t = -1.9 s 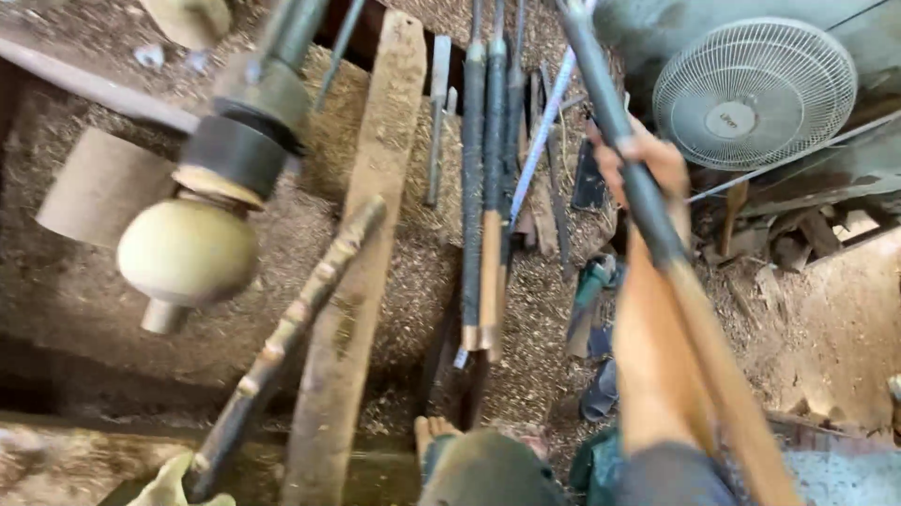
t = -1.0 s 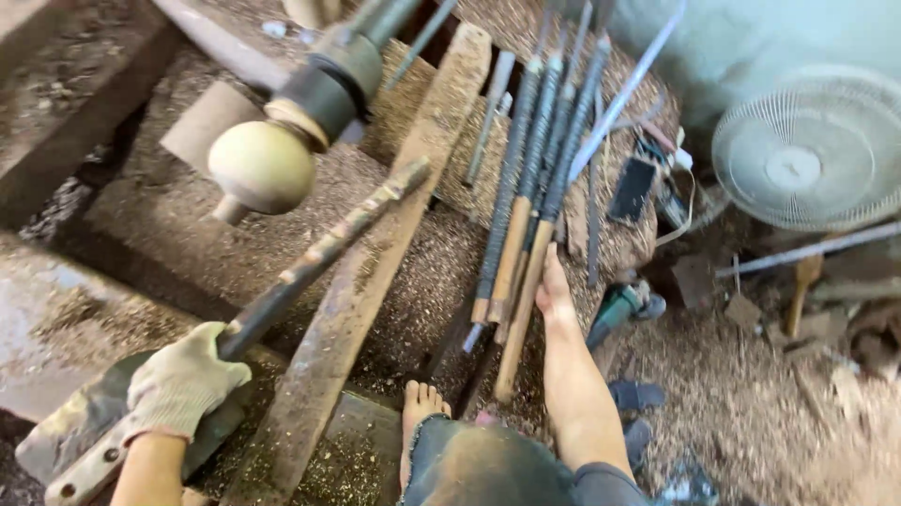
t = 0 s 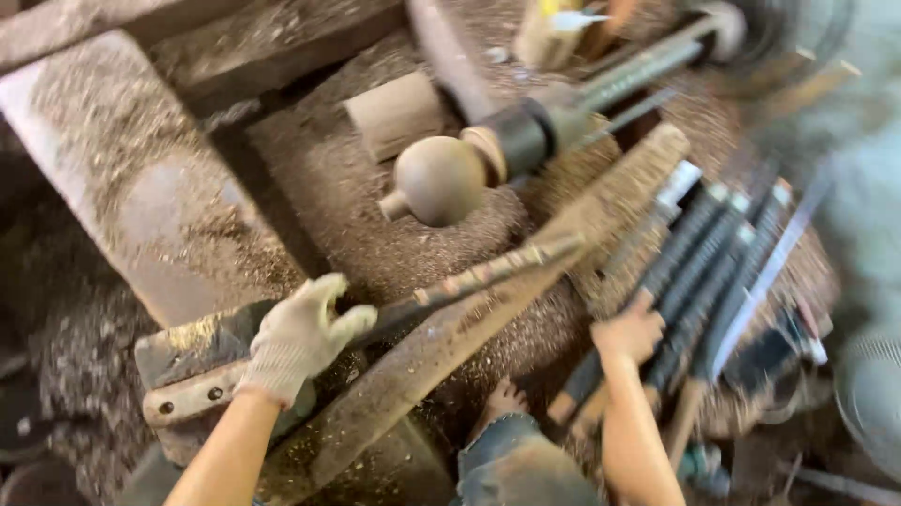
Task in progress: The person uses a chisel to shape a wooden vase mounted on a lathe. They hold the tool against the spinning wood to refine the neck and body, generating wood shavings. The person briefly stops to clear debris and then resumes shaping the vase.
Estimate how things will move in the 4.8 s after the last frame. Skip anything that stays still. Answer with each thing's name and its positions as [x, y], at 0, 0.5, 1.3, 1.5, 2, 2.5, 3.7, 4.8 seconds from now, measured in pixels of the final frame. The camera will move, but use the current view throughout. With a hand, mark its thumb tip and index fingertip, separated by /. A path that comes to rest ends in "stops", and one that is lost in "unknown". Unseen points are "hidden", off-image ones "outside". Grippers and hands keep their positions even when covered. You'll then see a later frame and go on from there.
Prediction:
pointed chisel with metal ferrule and black-wrapped handle: [659, 281] [624, 321] [558, 396] [534, 355] [505, 329] [498, 326] [488, 327] [490, 327]
long metal tool rest bar with holes: [380, 319] [339, 326] stops
left hand: [372, 317]/[340, 275] [393, 230]/[381, 214] [400, 279]/[402, 265] [446, 255]/[454, 243] [452, 279]/[442, 263] [456, 282]/[440, 253] [451, 279]/[442, 256] [450, 274]/[441, 248]
right hand: [599, 321]/[651, 291] [826, 364]/[803, 360] [594, 457]/[575, 389] [573, 411]/[553, 349] [561, 414]/[538, 340] [547, 409]/[533, 340] [540, 407]/[522, 338] [544, 415]/[525, 344]

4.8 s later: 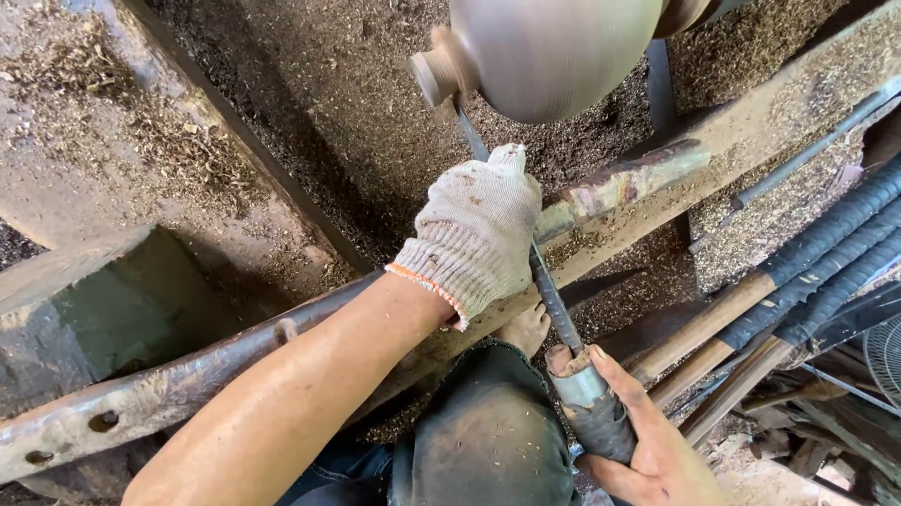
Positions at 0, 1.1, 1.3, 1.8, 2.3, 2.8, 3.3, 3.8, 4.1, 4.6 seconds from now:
pointed chisel with metal ferrule and black-wrapped handle: [579, 382] [588, 376] [589, 384] [643, 383] [626, 387] [630, 383] [625, 383] [610, 389] [605, 388] [615, 383]
left hand: [518, 237]/[513, 185] [519, 244]/[511, 187] [520, 238]/[517, 196] [530, 241]/[536, 172] [530, 239]/[518, 225] [526, 243]/[520, 214] [541, 269]/[521, 212] [529, 263]/[522, 208] [524, 255]/[520, 209] [525, 251]/[517, 211]
right hand: [594, 460]/[593, 352] [603, 458]/[604, 362] [607, 460]/[608, 353] [666, 470]/[664, 340] [666, 434]/[650, 366] [670, 435]/[661, 365] [655, 372]/[626, 358] [641, 437]/[633, 372] [644, 377]/[599, 384] [658, 408]/[642, 362]

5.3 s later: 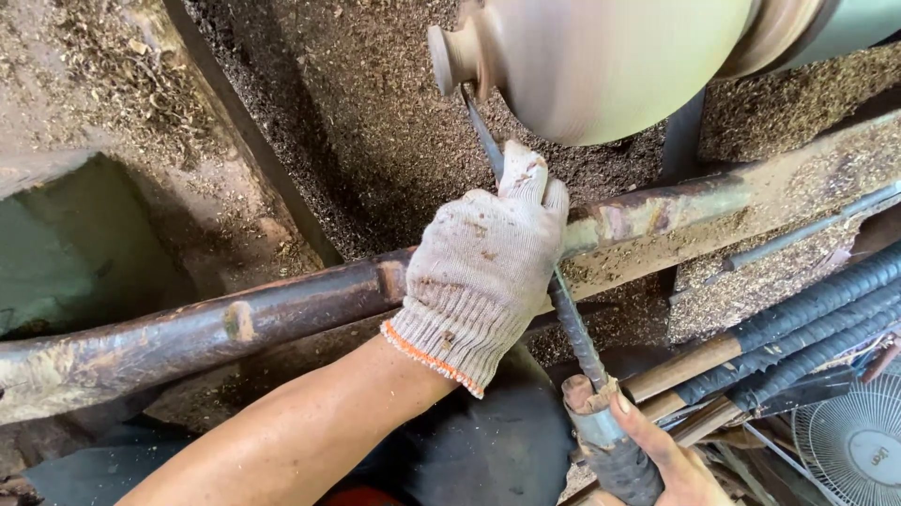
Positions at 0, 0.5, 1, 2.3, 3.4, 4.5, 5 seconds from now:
pointed chisel with metal ferrule and black-wrapped handle: [595, 419] [612, 416] [610, 416] [596, 416] [602, 409] [596, 455] [530, 448]
long metal tool rest bar with holes: [301, 305] [301, 305] [301, 305] [301, 305] [301, 305] [301, 305] [332, 283]
left hand: [533, 249]/[539, 191] [539, 254]/[540, 188] [537, 259]/[542, 190] [537, 240]/[541, 186] [538, 260]/[545, 188] [445, 94]/outside [395, 313]/[400, 223]
right hand: [633, 415]/[588, 409] [643, 431]/[618, 399] [624, 488]/[626, 401] [604, 491]/[624, 400] [616, 477]/[628, 395] outside/[576, 477] [575, 481]/[560, 442]

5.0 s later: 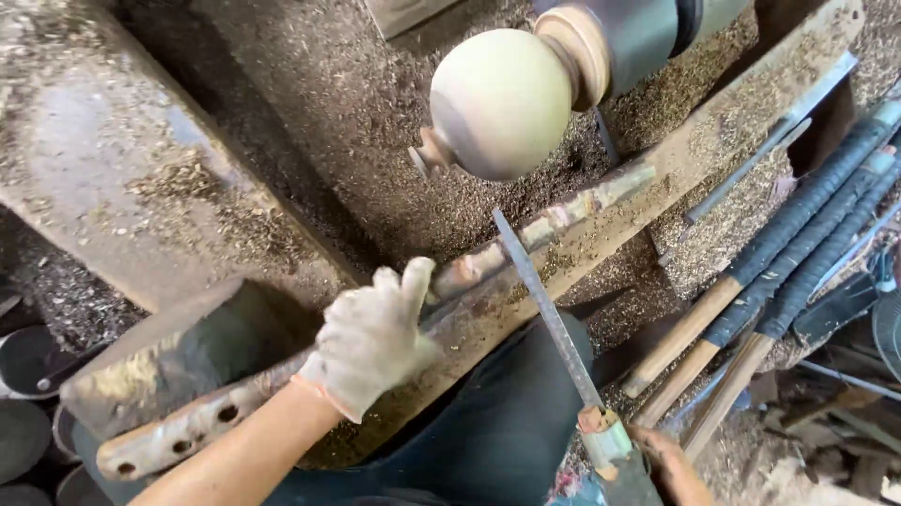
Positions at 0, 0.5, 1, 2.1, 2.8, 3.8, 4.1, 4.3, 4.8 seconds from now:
pointed chisel with metal ferrule and black-wrapped handle: [605, 441] [545, 426] [535, 402] [533, 403] [537, 402] [536, 407] [535, 404] [538, 403] [547, 405]
long metal tool rest bar with holes: [387, 312] [350, 317] [503, 250] stops
left hand: [433, 324]/[418, 265] [403, 291]/[436, 255] [467, 266]/[469, 240] [465, 270]/[467, 237] [463, 277]/[464, 239] [467, 267]/[468, 231] stops
right hand: [656, 457]/[632, 428] [603, 471]/[567, 440] [556, 479]/[574, 422] [569, 456]/[569, 428] [586, 434]/[560, 430] [584, 451]/[576, 437] [591, 442]/[576, 432] [599, 438]/[578, 430] [600, 442]/[590, 432]

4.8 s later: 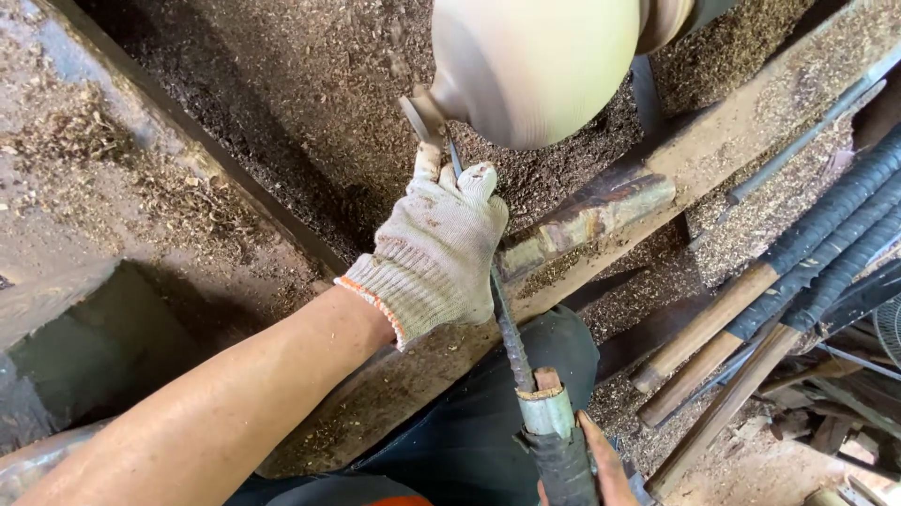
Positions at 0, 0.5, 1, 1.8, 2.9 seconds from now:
left hand: [480, 281]/[476, 236] [470, 291]/[472, 242] [482, 266]/[483, 216] [476, 284]/[473, 242] [476, 290]/[474, 239]
right hand: [591, 429]/[580, 415] [592, 431]/[578, 418] [582, 441]/[572, 422] [581, 436]/[561, 423] [592, 430]/[575, 418]

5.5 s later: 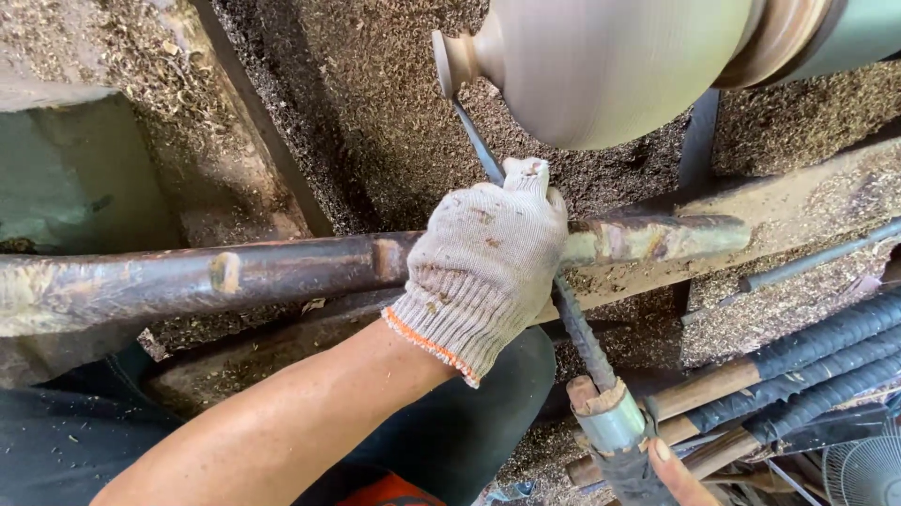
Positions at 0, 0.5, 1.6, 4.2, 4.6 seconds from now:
pointed chisel with metal ferrule and black-wrapped handle: [610, 417] [597, 422] [603, 413] [598, 413] [590, 415]
left hand: [532, 276]/[528, 217] [535, 225]/[531, 203] [539, 225]/[534, 205] [539, 220]/[535, 195] [544, 209]/[532, 186]
right hand: [645, 485]/[616, 474] [638, 439]/[612, 426] [656, 421]/[608, 405] [617, 482]/[599, 471] [623, 432]/[600, 426]

